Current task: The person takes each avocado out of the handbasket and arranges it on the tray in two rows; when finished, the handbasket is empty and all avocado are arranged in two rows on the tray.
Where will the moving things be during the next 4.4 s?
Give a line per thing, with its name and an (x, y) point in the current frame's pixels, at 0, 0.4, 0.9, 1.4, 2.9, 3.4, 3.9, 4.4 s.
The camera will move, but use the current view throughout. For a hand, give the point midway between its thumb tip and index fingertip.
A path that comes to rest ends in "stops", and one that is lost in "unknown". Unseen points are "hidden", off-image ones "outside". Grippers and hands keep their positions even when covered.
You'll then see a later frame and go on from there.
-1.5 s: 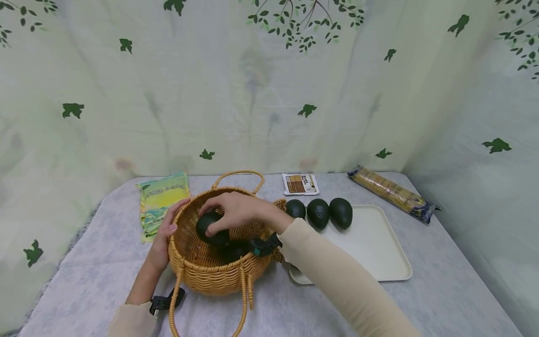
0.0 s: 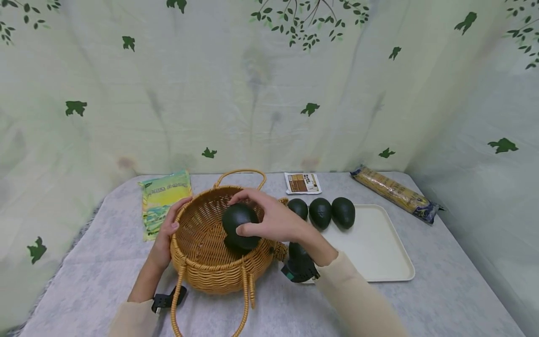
dark green avocado: (241, 226) (253, 229) (264, 232) (272, 231) (314, 226) (323, 234) (328, 245) (325, 247)
right hand: (226, 216) (239, 219) (252, 224) (260, 224) (305, 217) (314, 228) (318, 239) (316, 241)

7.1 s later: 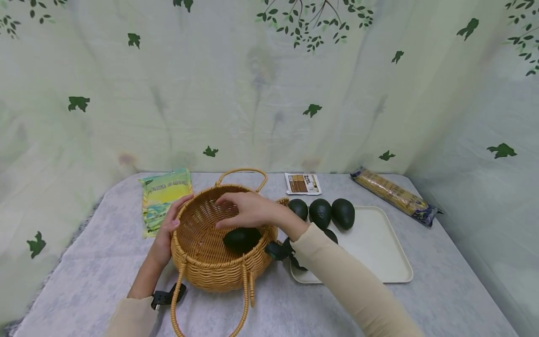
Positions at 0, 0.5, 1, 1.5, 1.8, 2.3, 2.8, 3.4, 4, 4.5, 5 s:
dark green avocado: (243, 240) (243, 240) (243, 240) (243, 240) (239, 244) (229, 244) (227, 242) (226, 243) (215, 229) (220, 222) (229, 221)
right hand: (207, 215) (205, 221) (208, 224) (209, 225) (211, 227) (211, 240) (208, 235) (210, 241) (201, 226) (207, 217) (217, 215)

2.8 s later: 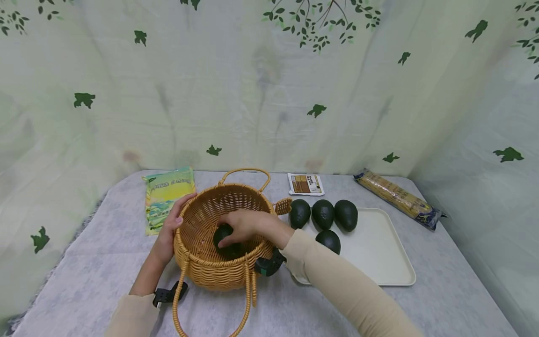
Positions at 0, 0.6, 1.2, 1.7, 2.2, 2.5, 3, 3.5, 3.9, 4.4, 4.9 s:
dark green avocado: (229, 242) (229, 242) (218, 228) (223, 221) (233, 221) (242, 224) (261, 230) (294, 233) (315, 235) (341, 230) (357, 234)
right hand: (210, 234) (212, 240) (204, 225) (210, 216) (220, 214) (230, 216) (250, 225) (283, 225) (306, 228) (333, 224) (346, 227)

